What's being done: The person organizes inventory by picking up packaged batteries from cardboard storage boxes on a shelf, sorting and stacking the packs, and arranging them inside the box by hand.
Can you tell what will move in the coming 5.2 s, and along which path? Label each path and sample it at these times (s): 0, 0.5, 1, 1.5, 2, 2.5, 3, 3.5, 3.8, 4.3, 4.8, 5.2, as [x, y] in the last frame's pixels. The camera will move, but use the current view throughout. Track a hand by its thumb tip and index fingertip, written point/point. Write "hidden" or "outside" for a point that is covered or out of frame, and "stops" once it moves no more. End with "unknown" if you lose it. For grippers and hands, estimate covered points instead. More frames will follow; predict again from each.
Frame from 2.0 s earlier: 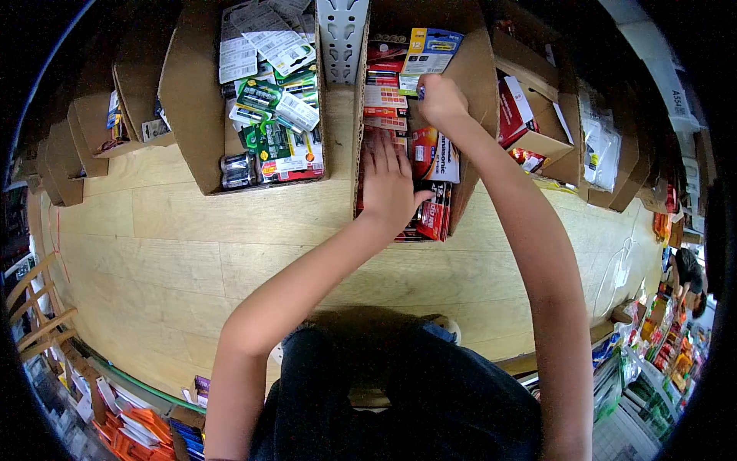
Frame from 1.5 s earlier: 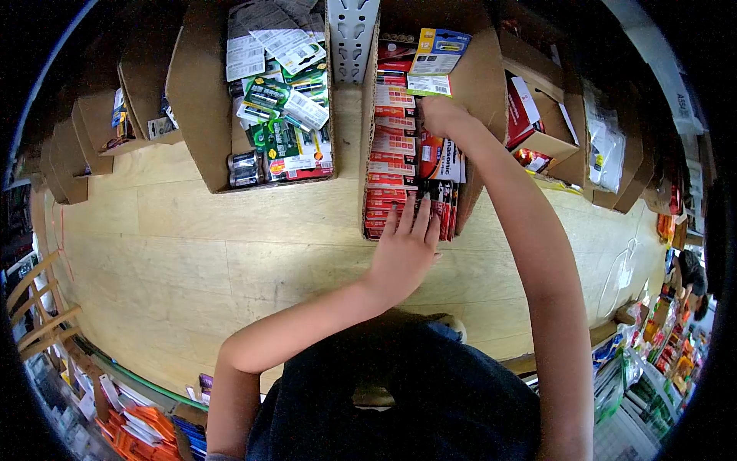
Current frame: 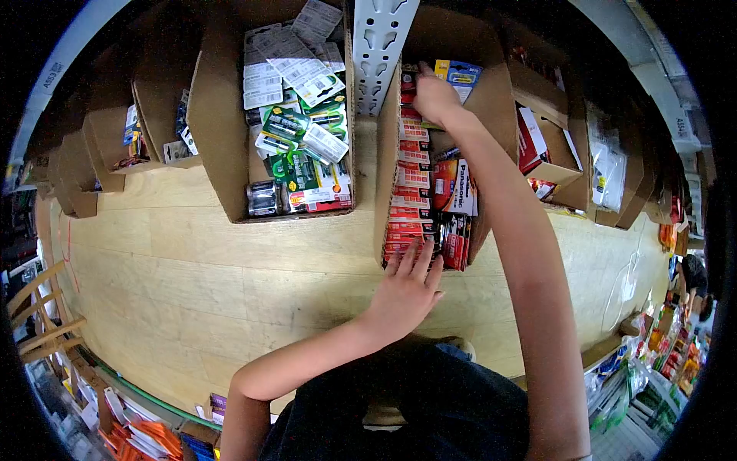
yellow and gray battery pack: hidden [434, 82] [470, 235] [441, 251] [427, 249] [416, 246] [421, 264] [416, 272] [418, 274] [421, 272] stops
yellow and gray battery pack: [458, 77] [458, 77] [458, 77] [458, 77] [458, 77] [458, 77] [458, 77] [458, 77] [458, 77] [458, 77] [436, 88] [442, 112]
red Panasonic battery pack: hidden hidden hidden hidden hidden [415, 76] [461, 147] [466, 192] [459, 187] [455, 194] stops
left hand: [439, 293]/[437, 258] [445, 278]/[439, 248] [428, 251]/[432, 218] [425, 275]/[432, 246] [414, 269]/[420, 248] [401, 267]/[409, 246] [405, 279]/[414, 261] [402, 289]/[409, 271] [403, 290]/[412, 274] [405, 288]/[413, 275] [405, 287]/[415, 268] [404, 286]/[414, 266]
right hand: [421, 97]/[421, 86] [491, 123]/[468, 88] [513, 289]/[493, 280] [490, 279]/[480, 278] [441, 126]/[436, 114] [434, 90]/[427, 77] [488, 176]/[481, 161] [485, 214]/[482, 207] [472, 213]/[465, 206] [449, 154]/[449, 148] [446, 122]/[443, 106] [486, 114]/[476, 99]

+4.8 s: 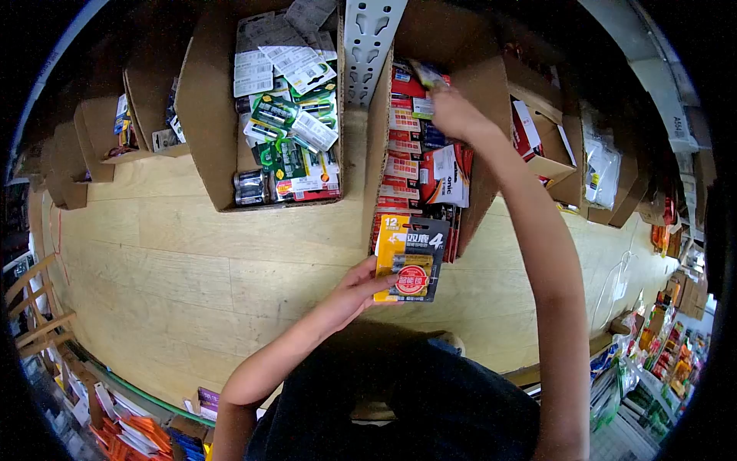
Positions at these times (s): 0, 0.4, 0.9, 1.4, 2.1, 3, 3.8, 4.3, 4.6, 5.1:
yellow and gray battery pack: [410, 259] [407, 258] [409, 261] [411, 265] [382, 243] [384, 253] [393, 253] [396, 262] stops
yellow and gray battery pack: [428, 76] [435, 96] [471, 159] [551, 118] [424, 273] [396, 273] [400, 279] [407, 293] [410, 302] [380, 307]
red Panasonic battery pack: [405, 83] [405, 83] [405, 83] [405, 83] [405, 83] [407, 81] [433, 162] [443, 178] [444, 188] [434, 189]
right hand: [439, 112]/[436, 96] [480, 103]/[469, 88] [506, 137]/[503, 113] [540, 159]/[528, 117] [444, 266]/[440, 256] [423, 96]/[425, 93] [444, 178]/[453, 188] [445, 175]/[457, 171] [447, 162]/[458, 144] [437, 162]/[451, 145]

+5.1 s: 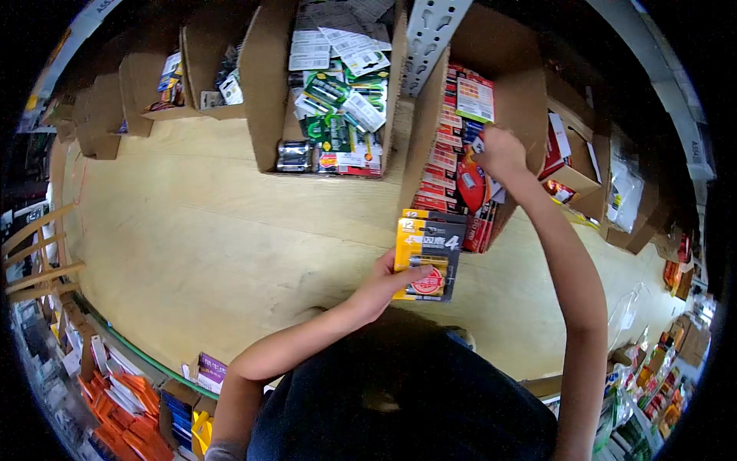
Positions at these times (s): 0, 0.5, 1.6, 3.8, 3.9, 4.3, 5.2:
red Panasonic battery pack: [472, 179] [473, 169] [475, 169] [478, 168] [477, 167] [481, 172] [483, 159]
right hand: [476, 157]/[490, 143] [484, 152]/[492, 137] [479, 145]/[485, 135] [481, 146]/[485, 138] [480, 147]/[485, 138] [475, 162]/[475, 152] [509, 84]/[492, 77]

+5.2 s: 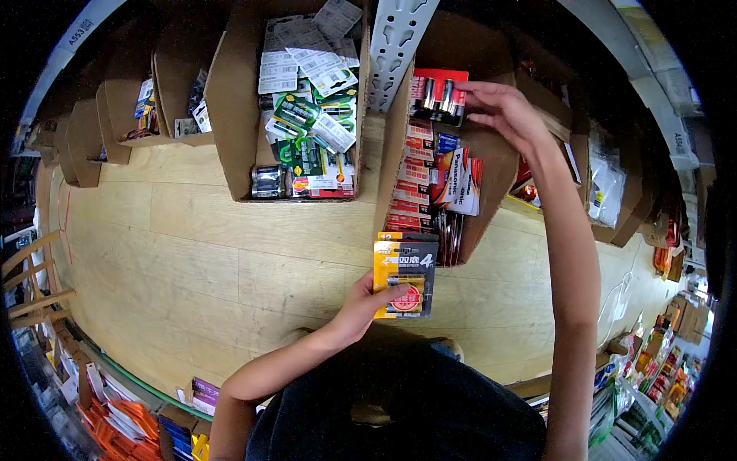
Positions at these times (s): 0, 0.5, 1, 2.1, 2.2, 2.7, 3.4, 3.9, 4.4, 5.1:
yellow and gray battery pack: [407, 265] [409, 268] [408, 267] [407, 268] [407, 268] [407, 266] [406, 267] [408, 264] [423, 287] [464, 101]
yellow and gray battery pack: [404, 279] [407, 282] [405, 280] [405, 282] [405, 282] [405, 281] [403, 279] [405, 278] [418, 290] [462, 99]
red battery pack with green-edged back: [438, 97] [433, 87] [441, 98] [441, 64] [438, 67] [425, 89] stops
left hand: [402, 288]/[405, 271] [407, 291]/[409, 275] [405, 289]/[407, 273] [401, 291]/[404, 273] [401, 292]/[404, 273] [403, 290]/[405, 274] [402, 289]/[406, 274] [405, 287]/[409, 271] [410, 294]/[413, 273] [384, 253]/[400, 241]
right hand: [477, 94]/[460, 89] [449, 98]/[443, 93] [456, 112]/[452, 111] [462, 68]/[461, 69] [458, 69]/[457, 68] [425, 112]/[439, 95] [443, 140]/[442, 129] [440, 192]/[456, 199] [434, 268]/[434, 262] [478, 88]/[482, 84]

